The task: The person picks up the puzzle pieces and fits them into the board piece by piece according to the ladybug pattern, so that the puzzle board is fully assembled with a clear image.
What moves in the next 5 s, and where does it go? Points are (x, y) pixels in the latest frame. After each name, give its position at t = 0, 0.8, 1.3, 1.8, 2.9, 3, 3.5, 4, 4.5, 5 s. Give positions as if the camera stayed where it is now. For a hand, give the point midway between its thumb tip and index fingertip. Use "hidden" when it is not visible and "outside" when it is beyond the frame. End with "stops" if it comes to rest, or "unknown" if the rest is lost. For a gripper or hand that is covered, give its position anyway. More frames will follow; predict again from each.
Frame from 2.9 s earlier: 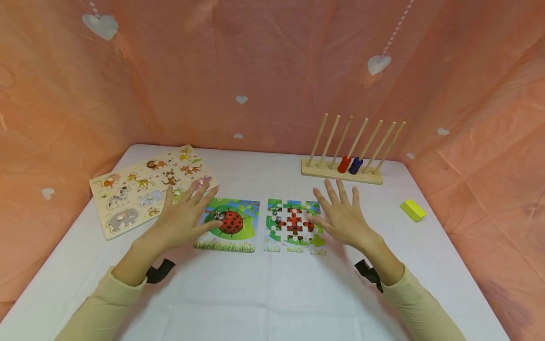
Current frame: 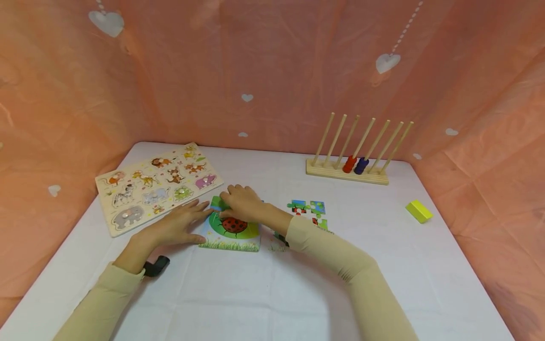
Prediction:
blue-green edge jigsaw piece: (297, 206) (297, 206) (297, 206) (297, 204) (298, 203) (298, 201) (259, 201) (234, 202) stops

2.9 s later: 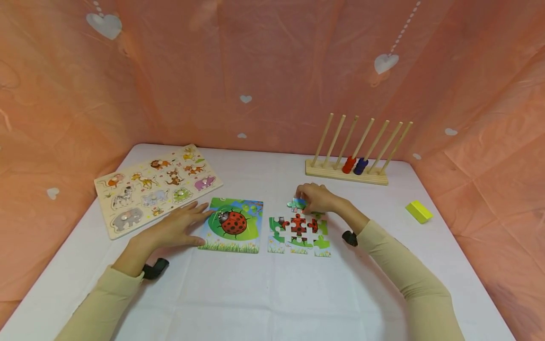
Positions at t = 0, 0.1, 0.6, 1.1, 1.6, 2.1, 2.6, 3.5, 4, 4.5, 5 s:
blue-green edge jigsaw piece: (297, 204) (297, 203) (258, 203) (233, 204) stops
right hand: (296, 206) (295, 205) (257, 202) (228, 204) (229, 206) (229, 207) (229, 208) (228, 207) (227, 223) (226, 225) unknown

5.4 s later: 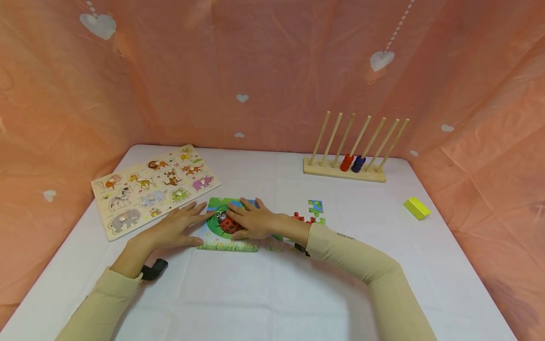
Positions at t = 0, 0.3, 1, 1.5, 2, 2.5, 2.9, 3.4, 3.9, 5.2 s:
blue leafy corner jigsaw piece: (315, 207) (315, 207) (315, 205) (315, 205) (315, 205) (315, 204) (316, 204) (306, 198) (262, 202) (249, 203)

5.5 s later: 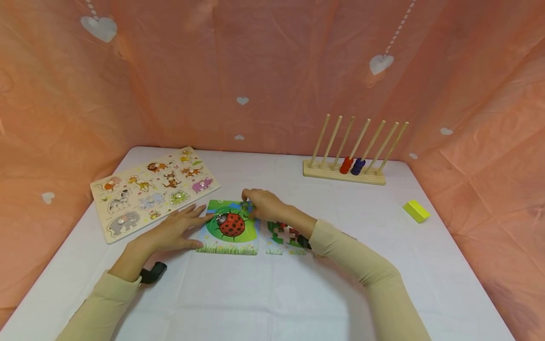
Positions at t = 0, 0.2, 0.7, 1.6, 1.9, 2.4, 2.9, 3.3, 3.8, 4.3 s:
right hand: (242, 210) (242, 212) (241, 214) (239, 213) (241, 218) (243, 229) (242, 231) (242, 230) (268, 221) (271, 222)

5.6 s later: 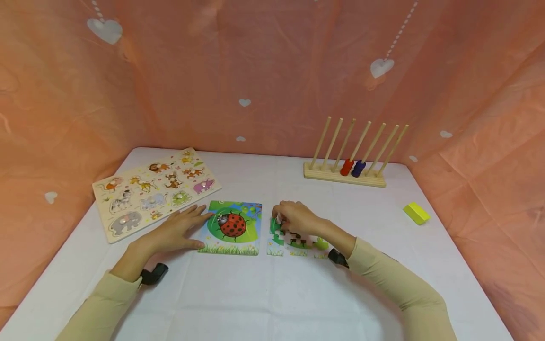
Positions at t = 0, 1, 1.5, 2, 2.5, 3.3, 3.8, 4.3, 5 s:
ladybug head jigsaw piece: (278, 224) (219, 221) (217, 223) stops
right hand: (274, 224) (217, 221) (213, 225) (212, 225) (211, 224) (207, 252) (207, 252) (208, 253) (236, 240)

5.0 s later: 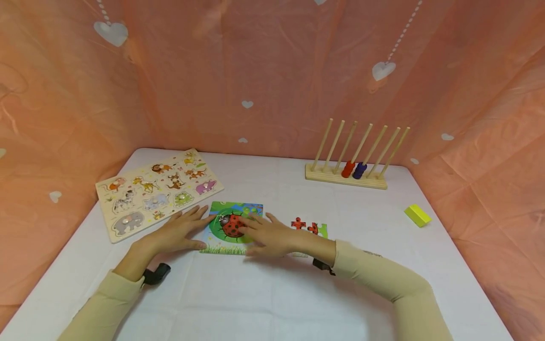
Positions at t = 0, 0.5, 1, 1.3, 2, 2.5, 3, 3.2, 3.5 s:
red spotted jigsaw piece: (299, 224) (299, 224) (298, 227) (298, 227) (300, 225) (298, 226) (268, 224) (253, 223) (238, 222)
right hand: (237, 241) (287, 223) (291, 226) (290, 227) (293, 227) (293, 222) (262, 217) (246, 220) (234, 219)

